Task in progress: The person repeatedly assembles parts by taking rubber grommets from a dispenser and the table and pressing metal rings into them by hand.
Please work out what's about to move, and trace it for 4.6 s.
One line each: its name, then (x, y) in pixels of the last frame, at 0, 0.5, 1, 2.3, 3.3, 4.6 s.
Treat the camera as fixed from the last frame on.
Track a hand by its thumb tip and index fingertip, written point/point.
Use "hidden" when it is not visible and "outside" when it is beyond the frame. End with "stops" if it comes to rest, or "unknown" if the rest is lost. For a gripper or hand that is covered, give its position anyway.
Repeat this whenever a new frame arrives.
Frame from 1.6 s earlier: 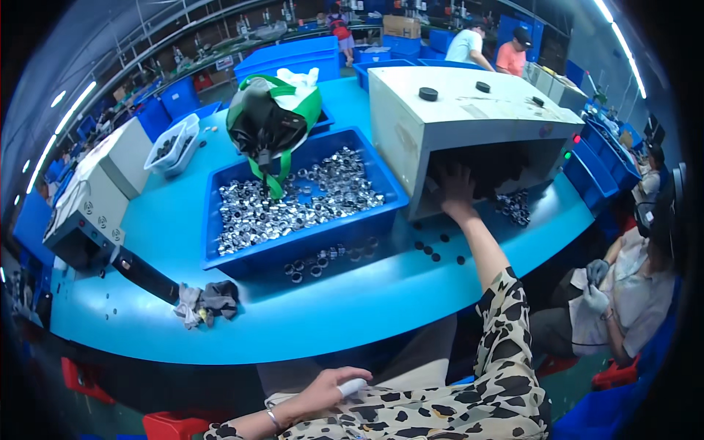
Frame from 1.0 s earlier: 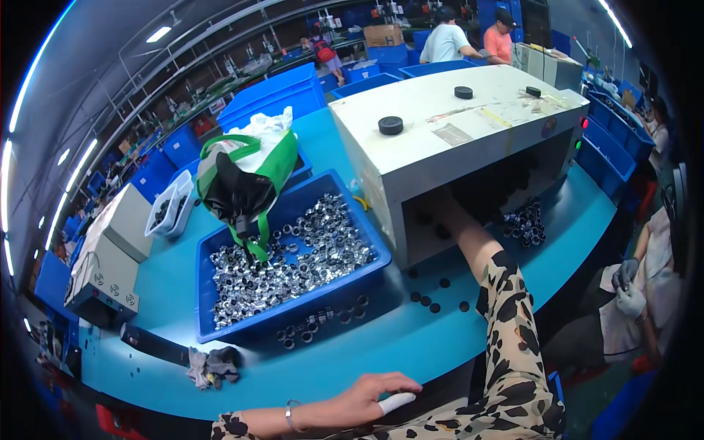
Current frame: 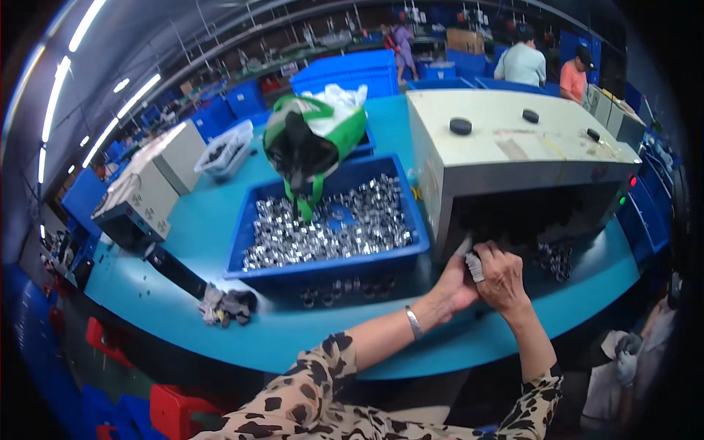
black rubber grommet: hidden (407, 320) (401, 296) (350, 347) (353, 336) (347, 345)
black rubber grommet: hidden (399, 335) (356, 332) hidden hidden (328, 357)
black rubber grommet: hidden (392, 343) (349, 351) hidden hidden hidden
shiny metal ring: (383, 294) (383, 294) (388, 294) hidden hidden (340, 345)
left hand: (466, 238)/(485, 243) (397, 310)/(408, 313) (343, 323)/(360, 328) (355, 355)/(349, 339) (345, 353)/(351, 343) (348, 356)/(338, 336)
right hand: (472, 262)/(476, 249) (414, 309)/(411, 299) (402, 301)/(400, 291) (357, 356)/(357, 335) (366, 330)/(363, 328) (352, 355)/(349, 333)

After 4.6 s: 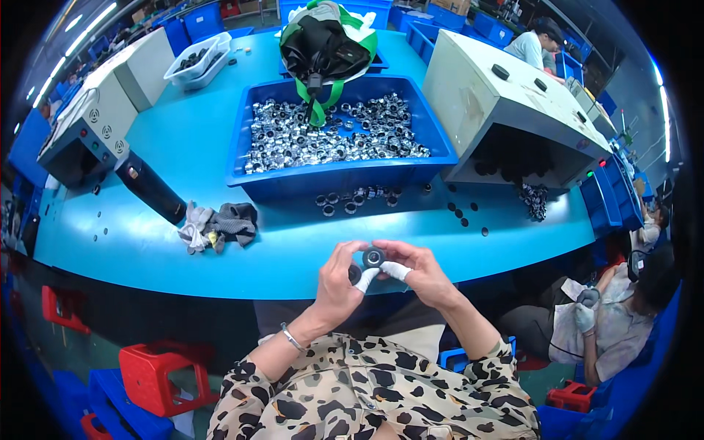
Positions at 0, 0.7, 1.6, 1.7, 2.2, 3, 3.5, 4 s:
black rubber grommet: (374, 257) (383, 280) (372, 300) (371, 304) (361, 322) (362, 328) stops
black rubber grommet: (353, 273) (361, 289) hidden hidden hidden hidden hidden hidden
shiny metal ring: (374, 256) (383, 280) hidden hidden hidden hidden hidden hidden
left hand: (373, 270)/(367, 247) (385, 287)/(385, 284) (376, 309)/(375, 301) (373, 315)/(373, 304) (362, 327)/(362, 321) (364, 334)/(363, 333) stops
right hand: (383, 267)/(374, 244) (389, 298)/(391, 269) (383, 312)/(378, 294) (384, 315)/(375, 294) (376, 327)/(364, 315) (380, 335)/(366, 321) (374, 329)/(365, 321) (373, 334)/(365, 323)

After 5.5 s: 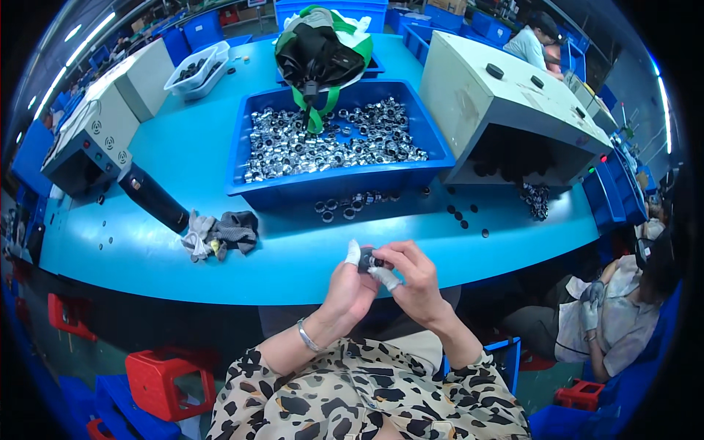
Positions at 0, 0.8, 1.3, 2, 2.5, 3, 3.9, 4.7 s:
black rubber grommet: (366, 260) (378, 265) (396, 259) (396, 264) (389, 262) (375, 254) (377, 262) (374, 255)
black rubber grommet: hidden hidden (379, 261) (377, 265) (364, 276) hidden hidden hidden
shiny metal ring: (376, 262) (395, 268) (397, 269) (400, 270) hidden hidden (377, 263) (375, 254)
left hand: (349, 243)/(369, 248) (385, 261)/(385, 259) (399, 265)/(396, 252) (405, 279)/(398, 259) (392, 268)/(388, 254) (371, 265)/(376, 246) (359, 272)/(373, 252) (372, 263)/(373, 248)
right hand: (380, 269)/(378, 252) (396, 277)/(393, 258) (408, 275)/(405, 246) (404, 278)/(404, 253) (390, 273)/(397, 256) (387, 270)/(383, 256) (400, 263)/(383, 253) (390, 251)/(381, 244)

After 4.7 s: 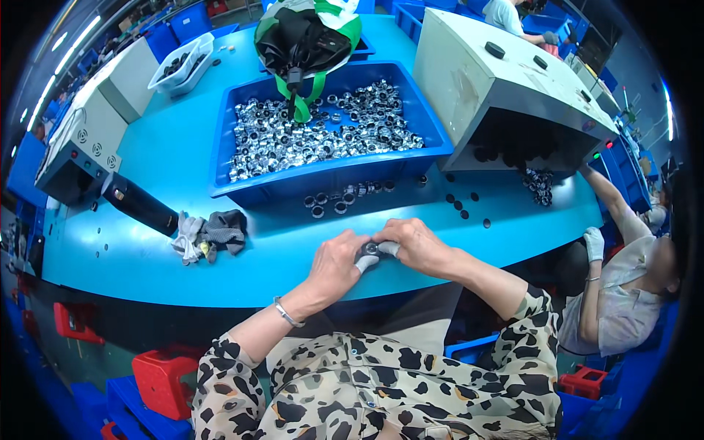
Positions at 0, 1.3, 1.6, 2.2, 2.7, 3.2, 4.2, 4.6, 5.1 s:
black rubber grommet: (370, 250) (386, 297) (378, 317) hidden hidden hidden hidden hidden hidden
black rubber grommet: hidden hidden hidden (356, 317) (362, 285) (387, 270) (388, 260) (383, 252) (373, 231)
shiny metal ring: (422, 179) (422, 179) (422, 179) (422, 179) (421, 190) (387, 268) hidden hidden hidden
left hand: (368, 259)/(368, 242) (384, 301)/(378, 311) (372, 322)/(368, 327) (361, 329)/(366, 300) (361, 297)/(371, 272) (382, 282)/(384, 258) (393, 265)/(387, 251) (385, 257)/(378, 242) (371, 240)/(371, 229)
right hand: (386, 245)/(376, 238) (394, 312)/(390, 285) (384, 327)/(382, 309) (430, 214)/(431, 201) (423, 201)/(424, 193) (393, 282)/(391, 262) (398, 273)/(400, 248) (391, 267)/(396, 246) (384, 244)/(384, 228)

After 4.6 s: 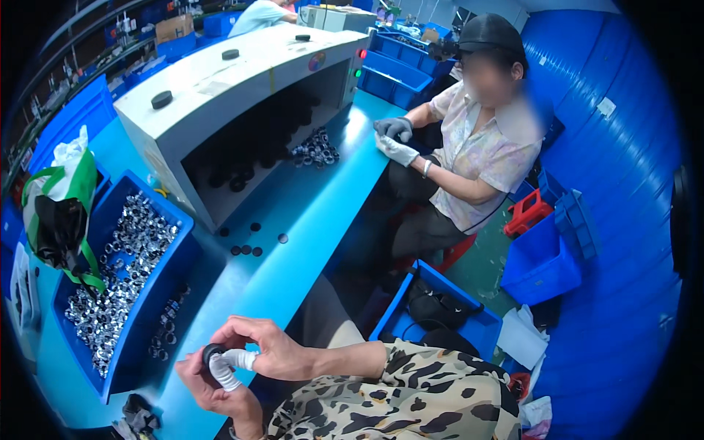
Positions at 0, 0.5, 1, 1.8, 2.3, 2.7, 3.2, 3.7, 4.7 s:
black rubber grommet: (213, 355) (205, 336) (206, 347) (204, 335) (215, 338) (211, 340) (226, 338) (226, 344) (274, 393)
left hand: (219, 356)/(205, 350) (212, 341)/(204, 335) (214, 349)/(204, 344) (207, 338)/(199, 331) (220, 348)/(208, 327) (219, 347)/(208, 329) (234, 348)/(221, 334) (238, 353)/(219, 340) (271, 393)/(268, 387)
right hand: (226, 362)/(216, 343) (221, 338)/(208, 328) (221, 349)/(207, 337) (220, 337)/(210, 325) (231, 333)/(221, 329) (224, 330)/(224, 329) (241, 327)/(232, 328) (236, 344)/(226, 337) (292, 392)/(280, 391)

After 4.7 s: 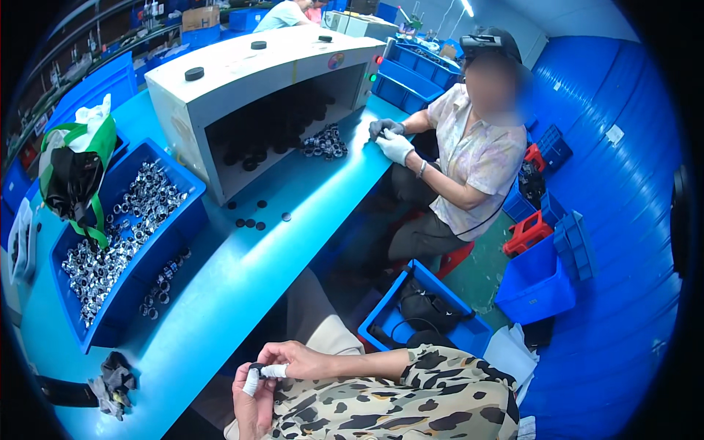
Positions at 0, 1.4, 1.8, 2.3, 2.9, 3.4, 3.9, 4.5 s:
black rubber grommet: (256, 370) (264, 368) (270, 360) (277, 363) hidden hidden hidden hidden
left hand: (253, 370)/(251, 364) (257, 368)/(260, 360) (254, 364)/(269, 358) (271, 365)/(274, 361) (263, 378)/(260, 361) (267, 415)/(331, 420) (225, 318)/(230, 329) (232, 315)/(232, 320)
right hand: (274, 371)/(262, 368) (272, 379)/(256, 360) (279, 369)/(262, 350) (280, 373)/(265, 357) (281, 354)/(279, 348) (245, 165)/(242, 154) (213, 125)/(215, 114) (200, 129)/(201, 122)

